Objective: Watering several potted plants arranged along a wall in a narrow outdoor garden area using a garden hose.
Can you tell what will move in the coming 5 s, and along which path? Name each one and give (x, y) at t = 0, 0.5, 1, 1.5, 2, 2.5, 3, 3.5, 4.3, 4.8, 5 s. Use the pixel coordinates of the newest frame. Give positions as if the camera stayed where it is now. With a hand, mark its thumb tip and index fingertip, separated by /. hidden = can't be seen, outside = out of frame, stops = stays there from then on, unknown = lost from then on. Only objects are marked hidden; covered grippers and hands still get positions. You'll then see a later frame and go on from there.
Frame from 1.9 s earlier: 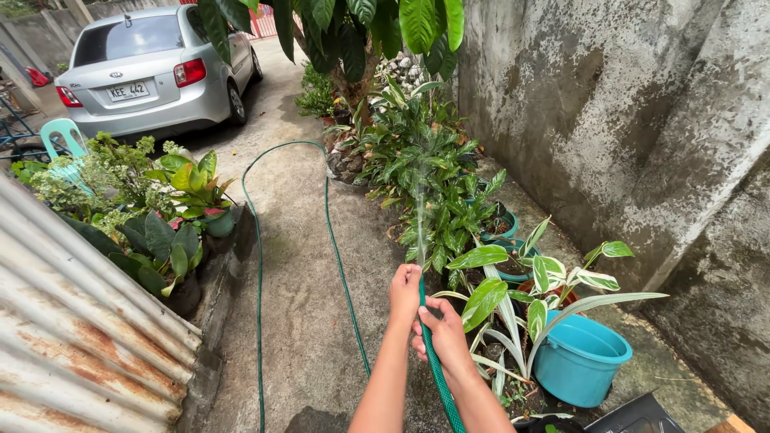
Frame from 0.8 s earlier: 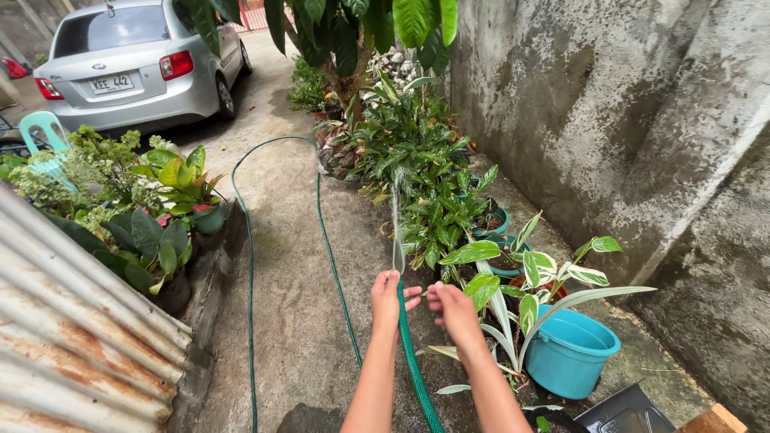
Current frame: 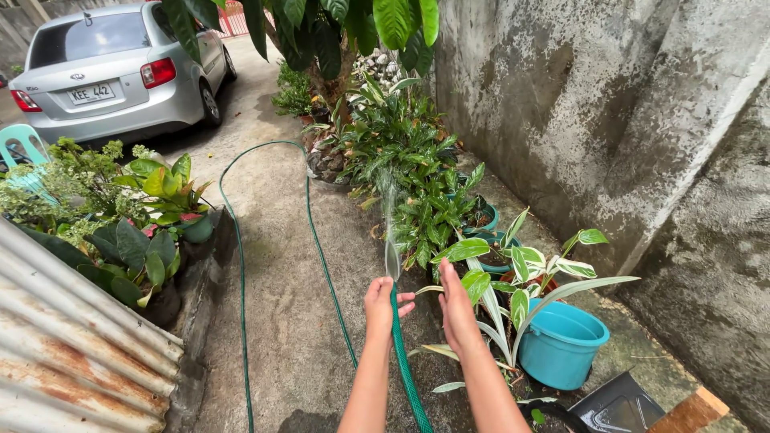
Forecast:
green garden hose: (398, 340) (400, 341) (398, 343) (416, 340) (438, 358) (452, 366) (461, 372) (454, 372) (475, 395) (504, 430) outside
left hand: (387, 280)/(395, 281) (389, 280)/(396, 283) (388, 282)/(393, 287) (409, 280)/(413, 282) (432, 303)/(437, 308) (447, 312)/(453, 316) (459, 321)/(465, 326) (452, 323)/(457, 328) (480, 343)/(484, 346) (511, 376)/(510, 381) (508, 383)/(509, 387)
right hand: (450, 269)/(445, 260) (426, 286)/(426, 278) (387, 350)/(403, 364) (406, 345)/(423, 361) (430, 367)/(444, 385) (444, 375)/(459, 394) (453, 381)/(469, 400) (449, 372)/(462, 395) (499, 344)/(515, 337) (548, 367)/(556, 358) (558, 373)/(564, 364)

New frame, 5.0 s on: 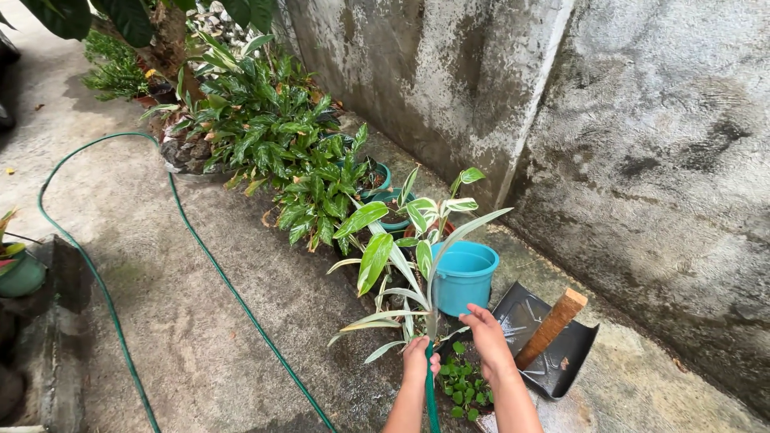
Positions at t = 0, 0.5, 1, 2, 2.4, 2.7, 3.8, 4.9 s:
green garden hose: (430, 387) (416, 381) (418, 389) (437, 421) (431, 431) outside outside outside
left hand: (425, 336)/(427, 339) (410, 331)/(412, 332) (411, 337)/(413, 339) (431, 364)/(431, 369) (424, 375)/(424, 383) (421, 381)/(422, 387) (425, 407)/(428, 414) (429, 403)/(429, 408)
right hand: (462, 316)/(466, 305) (438, 320)/(436, 311) (448, 320)/(445, 314) (461, 352)/(460, 350) (473, 351)/(470, 348) (462, 356)/(459, 354) (469, 369)/(467, 370) (469, 369)/(467, 371)

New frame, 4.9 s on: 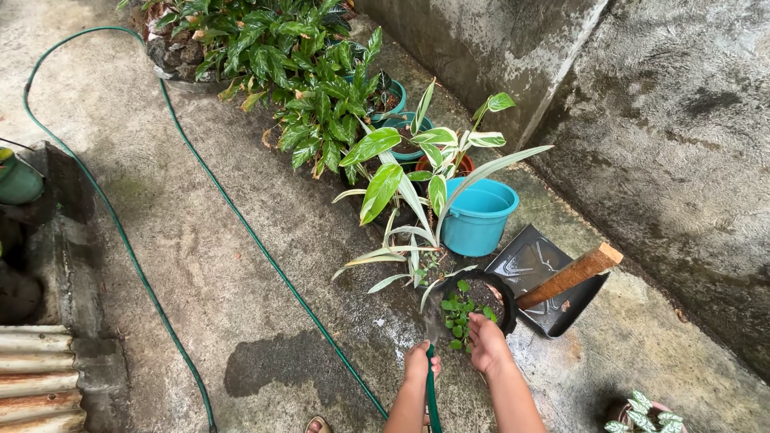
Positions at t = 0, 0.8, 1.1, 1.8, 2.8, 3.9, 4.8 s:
green garden hose: (431, 390) (427, 386) (421, 380) (408, 350) (387, 322) (419, 310) (442, 297)
left hand: (426, 340)/(426, 344) (421, 333)/(421, 338) (415, 328)/(415, 334) (402, 297)/(404, 302) (378, 271)/(384, 272) (419, 258)/(424, 261) (444, 249)/(446, 253)
right hand: (471, 313)/(468, 313) (467, 309)/(463, 308) (459, 310)/(455, 308) (431, 304)/(422, 304) (406, 275)/(397, 277) (444, 249)/(428, 249) (455, 232)/(450, 223)

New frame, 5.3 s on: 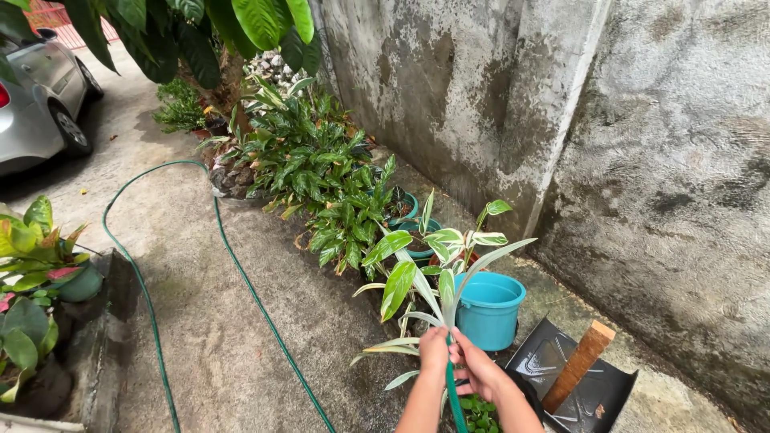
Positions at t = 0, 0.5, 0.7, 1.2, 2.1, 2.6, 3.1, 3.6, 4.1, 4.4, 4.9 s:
green garden hose: (450, 379) (405, 376) (385, 375) (353, 370) (357, 363) (361, 369) (362, 346) (361, 330) (350, 350) (350, 360) (330, 383)
left hand: (444, 327)/(449, 333) (393, 324)/(400, 329) (371, 323)/(380, 325) (333, 322)/(340, 325) (339, 314)/(348, 318) (342, 319)/(352, 323) (343, 287)/(349, 291) (346, 265)/(353, 271) (334, 285)/(339, 293) (334, 294)/(337, 304) (309, 320)/(314, 328)
right hand: (454, 331)/(454, 355) (416, 323)/(411, 332) (397, 315)/(388, 310) (364, 302)/(353, 299) (353, 275)/(348, 266) (360, 308)/(345, 317) (352, 337)/(345, 347) (351, 320)/(348, 317) (341, 343)/(337, 339) (341, 352)/(337, 350) (324, 380)/(318, 375)

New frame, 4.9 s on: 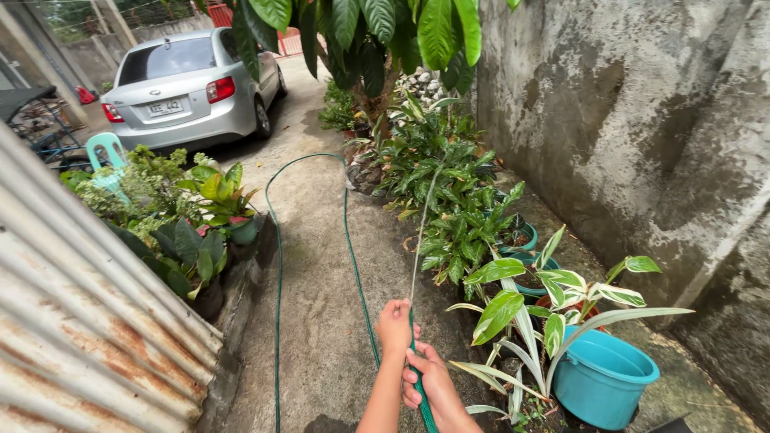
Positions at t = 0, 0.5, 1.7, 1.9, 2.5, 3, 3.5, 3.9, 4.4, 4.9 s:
green garden hose: (414, 358) (402, 354) (479, 326) (482, 329) (478, 330) (472, 330) (468, 336) (467, 336) (466, 339) (454, 336)
left hand: (407, 300)/(409, 309) (395, 297)/(399, 303) (470, 292)/(460, 287) (473, 295)/(465, 291) (468, 302)/(487, 308) (461, 299)/(483, 301) (457, 300)/(481, 305) (457, 299)/(481, 306) (455, 302)/(480, 305) (439, 287)/(472, 294)
right hand: (411, 351)/(407, 346) (401, 351)/(397, 344) (472, 274)/(479, 260) (475, 277)/(481, 266) (470, 278)/(483, 262) (466, 278)/(481, 276) (467, 285)/(484, 283) (466, 286)/(484, 283) (464, 288)/(483, 287) (448, 274)/(464, 273)

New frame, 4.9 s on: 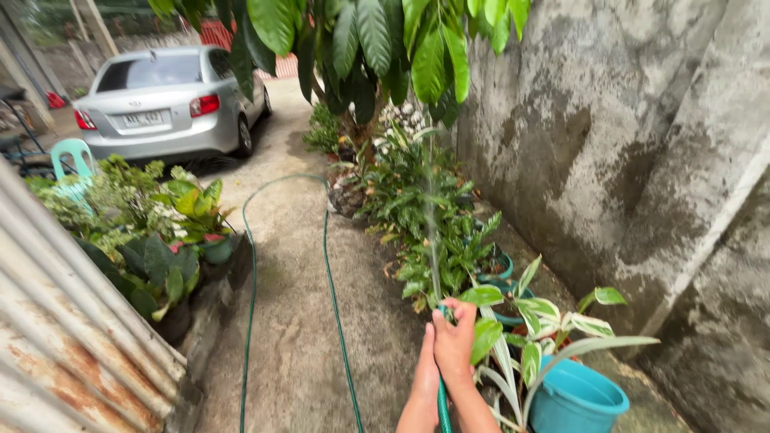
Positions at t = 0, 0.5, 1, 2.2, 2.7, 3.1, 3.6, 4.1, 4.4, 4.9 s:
green garden hose: (442, 379) (405, 352) (397, 373) (481, 410) (476, 430) outside outside outside outside outside
left hand: (428, 326)/(461, 334) (390, 301)/(418, 308) (382, 328)/(408, 333) (434, 326)/(437, 328) (469, 378)/(491, 386) (463, 392)/(480, 398) (455, 388)/(475, 387) (481, 403)/(501, 409) (501, 419)/(522, 429) (481, 405)/(488, 412)
right hand: (436, 312)/(452, 311) (399, 284)/(418, 286) (389, 314)/(406, 313) (477, 364)/(492, 367) (480, 377)/(495, 378) (467, 393)/(479, 392) (463, 389)/(477, 391) (494, 404)/(506, 408) (514, 422)/(524, 426) outside

